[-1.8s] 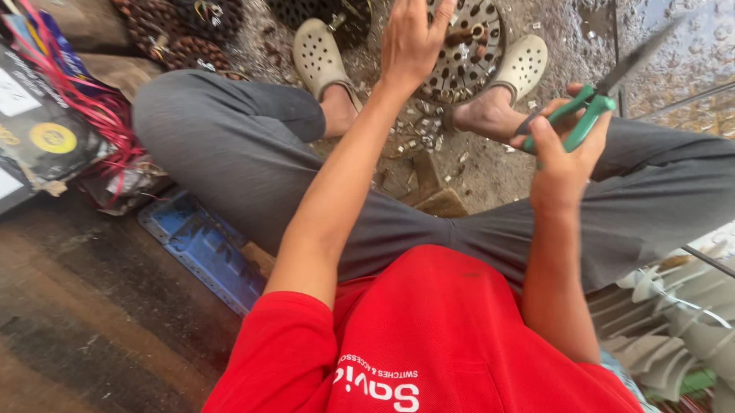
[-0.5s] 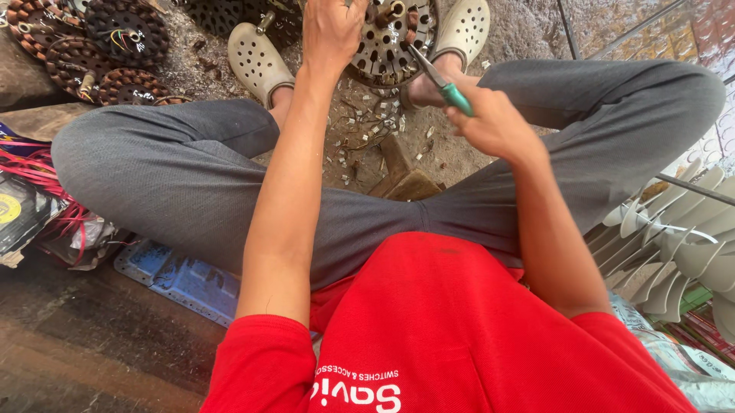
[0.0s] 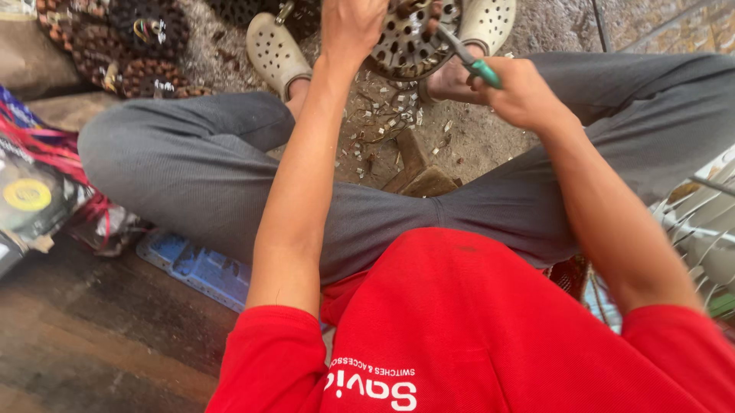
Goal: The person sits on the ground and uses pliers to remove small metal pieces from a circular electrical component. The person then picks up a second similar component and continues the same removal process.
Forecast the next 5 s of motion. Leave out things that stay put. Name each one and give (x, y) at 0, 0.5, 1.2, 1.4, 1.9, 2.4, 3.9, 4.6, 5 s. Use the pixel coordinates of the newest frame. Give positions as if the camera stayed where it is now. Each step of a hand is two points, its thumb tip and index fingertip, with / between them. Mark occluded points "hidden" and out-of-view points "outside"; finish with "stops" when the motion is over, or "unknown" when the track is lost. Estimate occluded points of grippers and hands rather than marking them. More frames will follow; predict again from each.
green-handled pliers: (471, 61) (454, 55) (435, 84) (435, 67) (443, 55) (460, 64) (473, 43) (476, 36) (466, 35)
round slotted metal stator with shaft: (404, 25) (402, 27) (396, 19) (398, 4) (402, 2) (396, 9) (398, 2) (402, 4) (406, 9)
right hand: (480, 84)/(478, 83) (454, 79)/(457, 81) (434, 96)/(416, 104) (429, 98)/(422, 93) (450, 69)/(460, 51) (442, 76)/(422, 95) (479, 72)/(485, 61) (482, 49)/(484, 48) (476, 47)/(474, 37)

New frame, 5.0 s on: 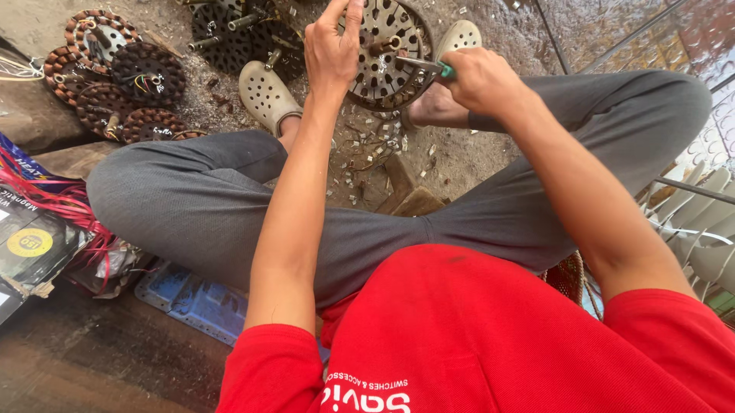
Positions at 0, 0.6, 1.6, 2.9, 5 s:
green-handled pliers: (439, 69) (423, 109) (437, 97) (418, 168) (417, 135)
left hand: outside/(359, 0) (349, 5)/(348, 20) (382, 22)/outside (379, 19)/outside (363, 9)/(349, 4)
right hand: (449, 78)/(447, 70) (415, 98)/(405, 133) (441, 127)/(449, 101) (427, 202)/(397, 176) (422, 160)/(394, 139)

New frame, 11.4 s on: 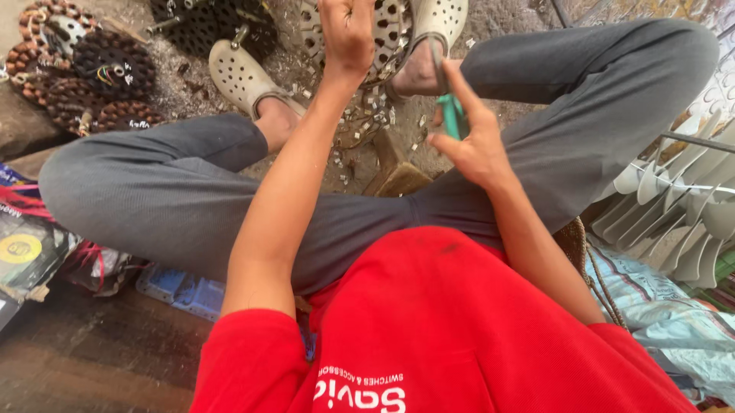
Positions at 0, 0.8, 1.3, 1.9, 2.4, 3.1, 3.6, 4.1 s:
green-handled pliers: (447, 99) (410, 74) (402, 63) (405, 95) (427, 89) (413, 56) (421, 63) (433, 53)
left hand: outside/(363, 18) outside/(371, 17) outside/(364, 20) outside/(364, 24) outside/(371, 22) outside/(372, 28) outside/(367, 32) (361, 7)/(350, 41)
right hand: (431, 140)/(450, 60) (404, 78)/(397, 47) (395, 33)/(382, 49) (402, 129)/(390, 60) (415, 125)/(426, 53) (402, 74)/(407, 11) (425, 93)/(404, 58) (427, 94)/(424, 40)

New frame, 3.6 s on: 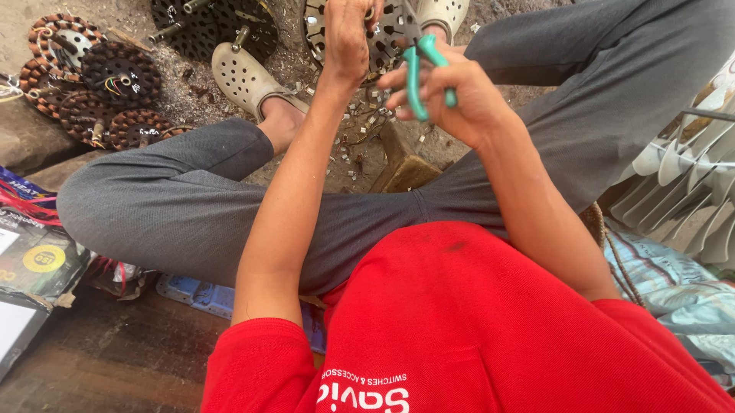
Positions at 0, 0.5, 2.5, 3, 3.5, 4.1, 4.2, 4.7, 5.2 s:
green-handled pliers: (420, 52) (433, 40) (419, 74) (449, 51) (401, 35) (395, 22) (396, 25) (420, 38) (419, 34)
round slotted metal stator with shaft: (358, 25) (358, 29) hidden hidden (364, 38) (370, 39) (370, 41) (375, 34) (362, 24)
left hand: outside/(364, 24) outside/(347, 35) unknown
right hand: (426, 83)/(403, 48) (428, 84)/(423, 28) (440, 121)/(424, 60) (442, 100)/(455, 35) (409, 74)/(400, 11) (404, 63)/outside (403, 71)/(398, 2) (418, 79)/(425, 12) (419, 75)/(420, 14)

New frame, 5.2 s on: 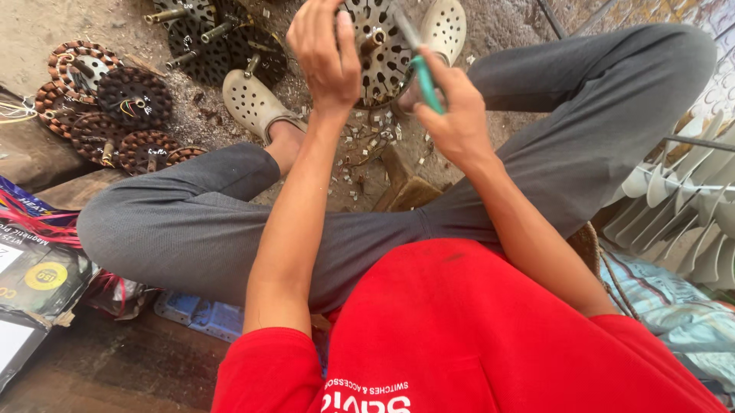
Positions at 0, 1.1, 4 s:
green-handled pliers: (420, 64) (451, 68) (420, 110)
left hand: (345, 19)/(344, 1) (375, 48)/(370, 39) unknown
right hand: (420, 101)/(422, 47) (438, 107)/(456, 52) (418, 133)/(407, 93)

